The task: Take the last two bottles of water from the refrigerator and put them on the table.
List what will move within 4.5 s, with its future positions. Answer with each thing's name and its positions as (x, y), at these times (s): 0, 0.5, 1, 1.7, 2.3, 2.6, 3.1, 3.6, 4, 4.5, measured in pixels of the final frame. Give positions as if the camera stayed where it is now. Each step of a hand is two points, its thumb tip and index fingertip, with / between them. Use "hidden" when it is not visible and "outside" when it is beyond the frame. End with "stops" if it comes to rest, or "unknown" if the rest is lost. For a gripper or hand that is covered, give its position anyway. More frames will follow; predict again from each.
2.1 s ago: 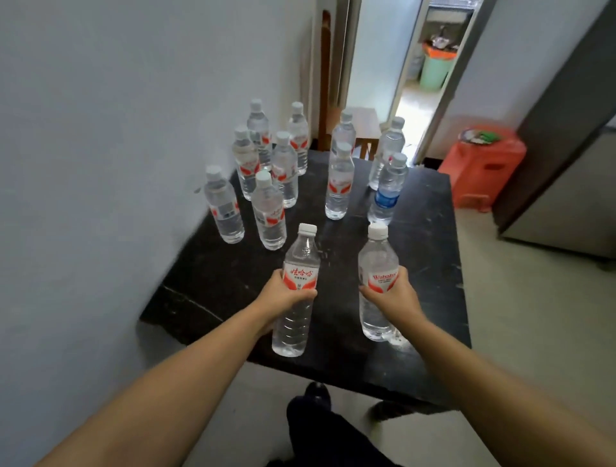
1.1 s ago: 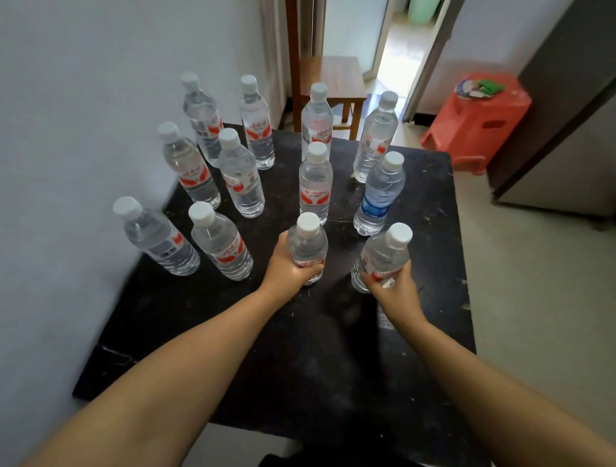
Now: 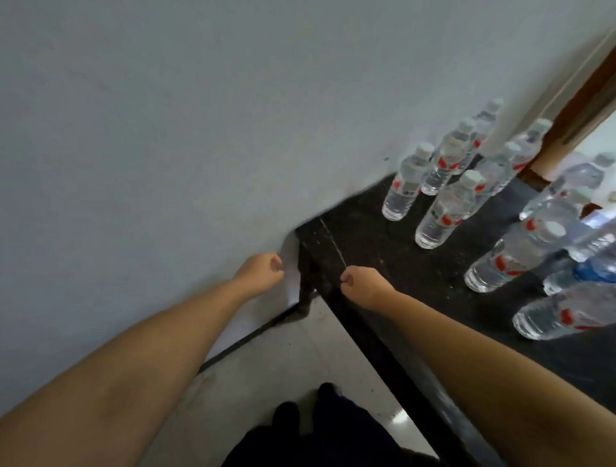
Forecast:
left hand: (280, 271)/(279, 265) (162, 420)/(161, 415) outside unknown
right hand: (343, 285)/(342, 285) (231, 344)/(228, 340) outside unknown

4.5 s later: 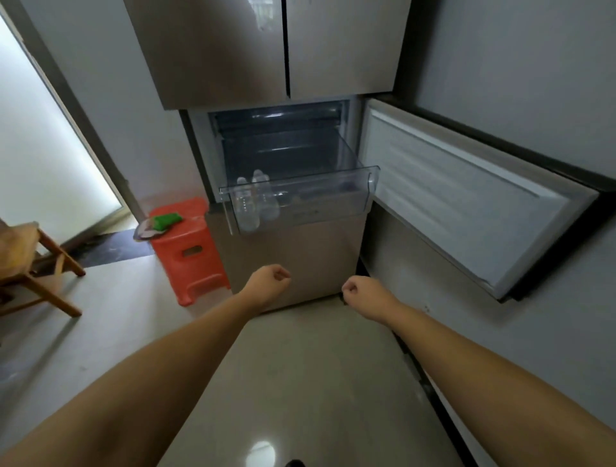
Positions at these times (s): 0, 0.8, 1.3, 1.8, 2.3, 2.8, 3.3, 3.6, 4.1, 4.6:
clear water bottle with red label: (246, 205) (246, 205) (246, 198) (255, 206) (263, 196) (277, 168) (290, 146) (320, 143) (368, 214) (438, 338)
clear water bottle with red label: (266, 196) (266, 196) (265, 193) (277, 198) (284, 197) (299, 158) (319, 148) (355, 159) (414, 260) (492, 455)
left hand: (288, 281)/(289, 278) (267, 149)/(267, 149) (258, 183)/(251, 186) (261, 189)/(251, 194) (273, 184)/(271, 185) (280, 149)/(284, 158) (299, 124)/(305, 139) (329, 135)/(336, 135) (380, 220)/(389, 205) (455, 359)/(481, 337)
right hand: (346, 291)/(344, 298) (284, 146)/(280, 148) (260, 184)/(266, 182) (260, 187)/(281, 179) (273, 185)/(284, 185) (291, 144)/(286, 155) (305, 126)/(303, 140) (343, 143)/(354, 147) (400, 236)/(435, 239) (481, 406)/(539, 441)

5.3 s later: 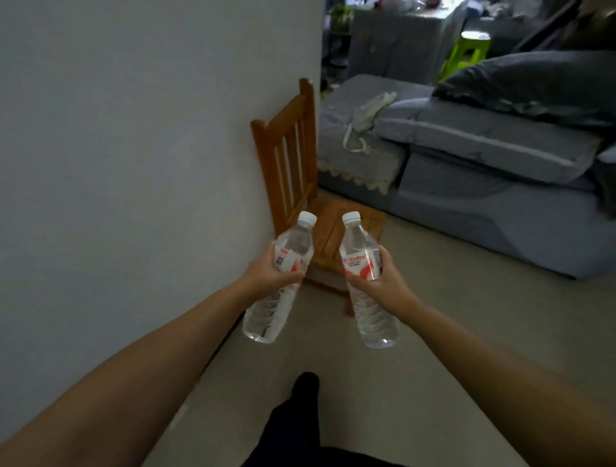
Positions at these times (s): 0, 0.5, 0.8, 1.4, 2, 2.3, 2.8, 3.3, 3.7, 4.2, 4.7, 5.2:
clear water bottle with red label: (280, 279) (389, 220) (489, 225) outside outside outside outside outside hidden hidden hidden hidden
clear water bottle with red label: (368, 281) (455, 243) (564, 252) outside outside outside outside outside hidden hidden hidden hidden
left hand: (304, 273)/(288, 247) (410, 226)/(407, 203) (509, 237)/(511, 216) outside outside outside outside outside unknown
right hand: (347, 276)/(368, 242) (437, 242)/(462, 234) (536, 252)/(566, 254) outside outside outside outside unknown

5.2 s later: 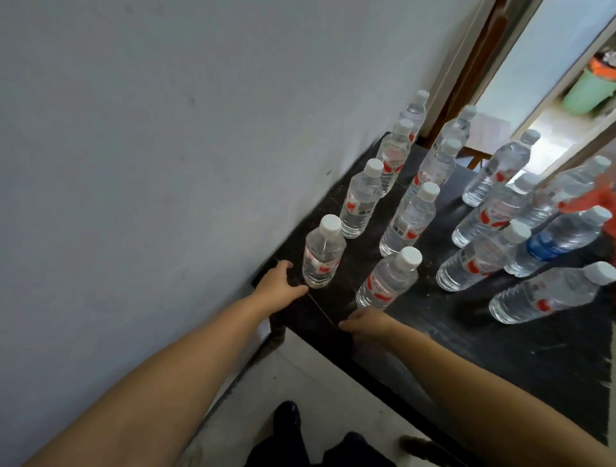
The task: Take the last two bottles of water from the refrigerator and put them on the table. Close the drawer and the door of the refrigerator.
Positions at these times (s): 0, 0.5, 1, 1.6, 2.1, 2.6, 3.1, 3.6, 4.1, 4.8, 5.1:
left hand: (308, 288)/(290, 263) (188, 405)/(170, 401) outside unknown
right hand: (339, 326)/(346, 323) (243, 343)/(237, 327) outside unknown

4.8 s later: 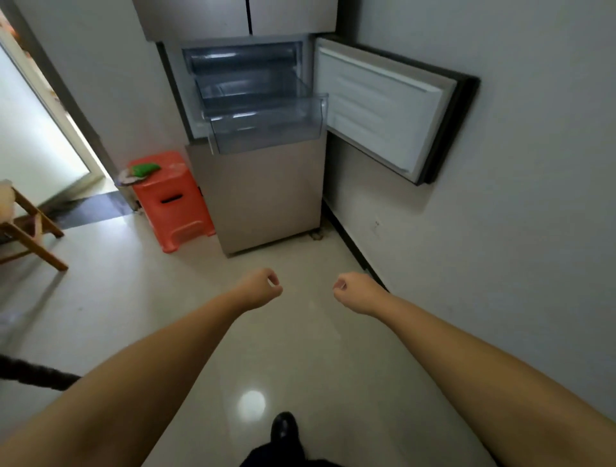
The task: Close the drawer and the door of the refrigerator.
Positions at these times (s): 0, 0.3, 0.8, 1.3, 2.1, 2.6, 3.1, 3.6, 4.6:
clear plastic refrigerator drawer: (262, 114) (262, 114) (262, 114) (265, 109) (257, 100) (253, 97) stops
refrigerator compartment door with white lining: (390, 109) (390, 109) (390, 109) (390, 109) (390, 109) (390, 109) (390, 109) (383, 124) (285, 126)
left hand: (281, 287)/(275, 285) (272, 230)/(269, 232) (266, 162)/(263, 165) (260, 136)/(255, 130) (240, 109)/(236, 103) (240, 104)/(234, 95) (290, 78)/(293, 76) (382, 59)/(386, 55) (290, 88)/(287, 94)
right hand: (337, 289)/(338, 292) (321, 236)/(323, 242) (307, 161)/(307, 167) (294, 126)/(292, 126) (274, 102)/(274, 103) (270, 100)/(270, 97) (301, 57)/(299, 60) (407, 62)/(409, 75) (311, 89)/(296, 76)

